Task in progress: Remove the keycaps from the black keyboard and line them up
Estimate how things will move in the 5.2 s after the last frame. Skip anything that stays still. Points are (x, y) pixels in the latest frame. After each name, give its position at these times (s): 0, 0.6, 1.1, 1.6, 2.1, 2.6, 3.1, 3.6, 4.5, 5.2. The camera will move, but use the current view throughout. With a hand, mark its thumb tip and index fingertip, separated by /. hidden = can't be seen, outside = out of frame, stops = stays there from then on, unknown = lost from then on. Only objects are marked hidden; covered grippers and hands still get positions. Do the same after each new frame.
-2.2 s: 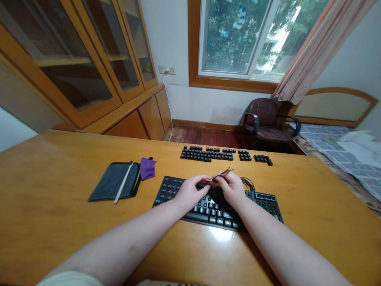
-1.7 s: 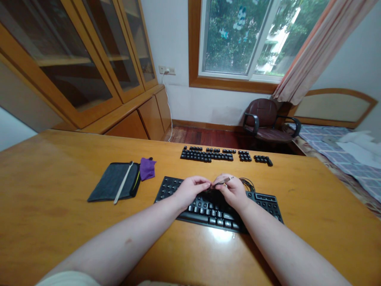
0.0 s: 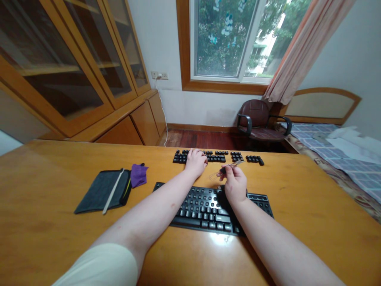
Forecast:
metal tweezers: (232, 166) (226, 166) (210, 186) (206, 194) (206, 199) (207, 207) (207, 199) (223, 179) (216, 187) (214, 202)
small black keycap: hidden hidden hidden hidden hidden (202, 211) (203, 205) (215, 187) (206, 196) (201, 193)
left hand: (207, 165)/(207, 164) (210, 201)/(209, 182) (208, 224)/(203, 189) (209, 224)/(203, 189) unknown
right hand: (227, 166)/(223, 168) (220, 169)/(217, 168) (204, 191)/(205, 195) (202, 200)/(203, 203) (203, 207)/(200, 208) (204, 211)/(201, 212) (204, 205)/(203, 207) (218, 181)/(216, 185) (211, 190)/(208, 194) (206, 210)/(202, 211)

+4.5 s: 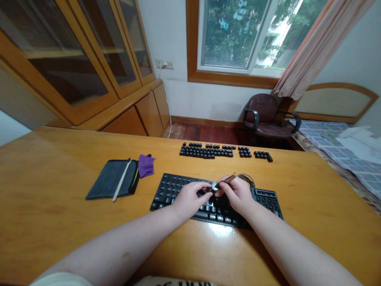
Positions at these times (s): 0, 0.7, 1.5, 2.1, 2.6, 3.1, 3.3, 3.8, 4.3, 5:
metal tweezers: (226, 180) (224, 195) (228, 158) (221, 158) (222, 157) (232, 146) (239, 164) (223, 182) (220, 196) (225, 189)
small black keycap: (214, 189) (209, 186) (223, 158) (217, 158) stops
left hand: (210, 194)/(212, 188) (209, 185)/(209, 185) (209, 181)/(207, 179) (210, 183)/(208, 182) (210, 182)/(208, 181) (210, 187)/(210, 183) (217, 207)/(217, 189) (218, 221)/(216, 184) stops
right hand: (220, 184)/(217, 187) (216, 203)/(212, 203) (223, 160)/(223, 160) (218, 159)/(220, 161) (219, 158)/(220, 158) (227, 146)/(224, 150) (231, 160)/(229, 168) (212, 187)/(216, 191) (210, 209)/(212, 206) (221, 188)/(223, 195)

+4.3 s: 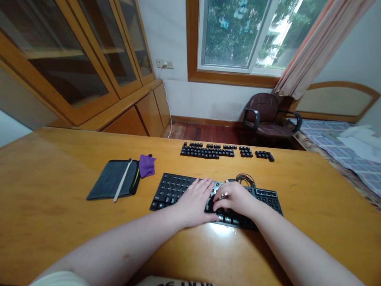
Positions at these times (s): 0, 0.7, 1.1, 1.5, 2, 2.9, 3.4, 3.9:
metal tweezers: (222, 196) (227, 189) (240, 174) (232, 182) (231, 187) (222, 190) (227, 161) (225, 157)
small black keycap: hidden (218, 197) (229, 181) (217, 187) (215, 187) (212, 185) (222, 161) (221, 157)
left hand: (220, 222)/(217, 184) (221, 220)/(217, 184) (218, 210)/(216, 182) (213, 195)/(216, 189) (210, 193)/(214, 187) (211, 185)/(206, 183) (210, 182)/(208, 184) (210, 183)/(209, 184)
right hand: (212, 209)/(214, 206) (223, 188)/(224, 195) (230, 177)/(229, 183) (223, 183)/(221, 189) (219, 187)/(216, 191) (219, 186)/(212, 181) (225, 161)/(225, 160) (223, 158)/(223, 159)

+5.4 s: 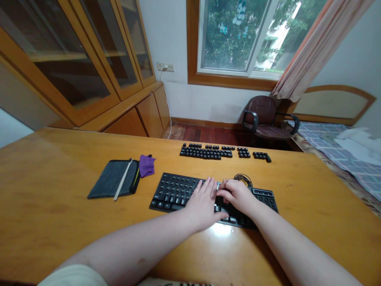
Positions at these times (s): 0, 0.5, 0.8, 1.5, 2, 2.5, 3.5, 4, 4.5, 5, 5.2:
metal tweezers: (223, 187) (224, 195) (227, 193) (243, 177) (237, 181) (234, 186) (227, 192) (240, 174) (229, 159) stops
small black keycap: hidden hidden (221, 201) (232, 183) (222, 186) (218, 191) (216, 186) (228, 168) (224, 158) stops
right hand: (217, 192)/(219, 196) (218, 206)/(217, 206) (221, 201)/(221, 202) (235, 179)/(232, 183) (229, 183)/(226, 187) (226, 187)/(223, 191) (222, 190)/(214, 183) (230, 171)/(228, 166) (226, 159)/(226, 157) stops

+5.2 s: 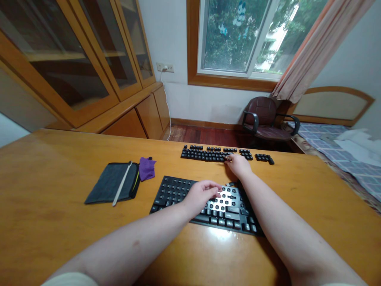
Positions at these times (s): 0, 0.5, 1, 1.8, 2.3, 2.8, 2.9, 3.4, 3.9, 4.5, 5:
metal tweezers: (229, 161) (229, 160) (251, 176) (230, 191) (232, 200) (238, 204) (239, 203) (243, 197) (247, 185) (229, 191) (239, 161)
wide black keycap: hidden hidden hidden hidden hidden hidden hidden (231, 202) (233, 198) (221, 189) (233, 162)
left hand: (221, 190)/(222, 190) (221, 190)/(222, 190) (232, 221)/(230, 189) (230, 224)/(227, 188) (229, 214)/(230, 206) (231, 213)/(230, 211) (231, 212)/(231, 210) (232, 213)/(231, 207) (227, 207)/(230, 199) (218, 193)/(217, 190) (216, 190)/(217, 184)
right hand: (226, 161)/(227, 160) (226, 158)/(227, 156) (241, 175)/(241, 182) (220, 199)/(224, 202) (225, 208)/(227, 211) (227, 209)/(228, 211) (227, 209)/(228, 212) (234, 197)/(234, 204) (245, 181)/(240, 188) (224, 194)/(219, 187) (236, 163)/(236, 161)

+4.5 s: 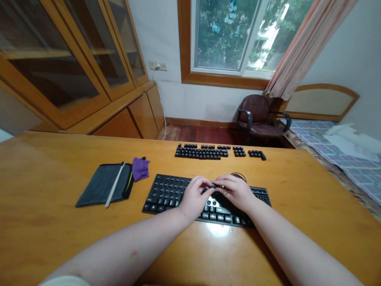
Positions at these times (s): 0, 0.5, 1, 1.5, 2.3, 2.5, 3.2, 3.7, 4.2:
metal tweezers: (222, 188) (233, 158) (230, 159) (229, 159) (251, 167) (259, 181) (256, 182) (254, 195) (254, 190)
wide black keycap: (214, 186) (227, 159) stops
left hand: (212, 189)/(211, 186) (210, 187)/(210, 181) (211, 188)/(212, 182) (211, 188)/(213, 184) (232, 227)/(227, 189) (228, 223)/(224, 188) (255, 211)/(249, 186) (248, 205)/(250, 199) (248, 204)/(246, 201)
right hand: (218, 190)/(212, 184) (230, 160)/(229, 158) (228, 160)/(227, 160) (226, 158)/(227, 159) (243, 164)/(239, 170) (241, 184)/(243, 183) (247, 190)/(247, 191) (248, 202)/(245, 203) (247, 195)/(249, 201)

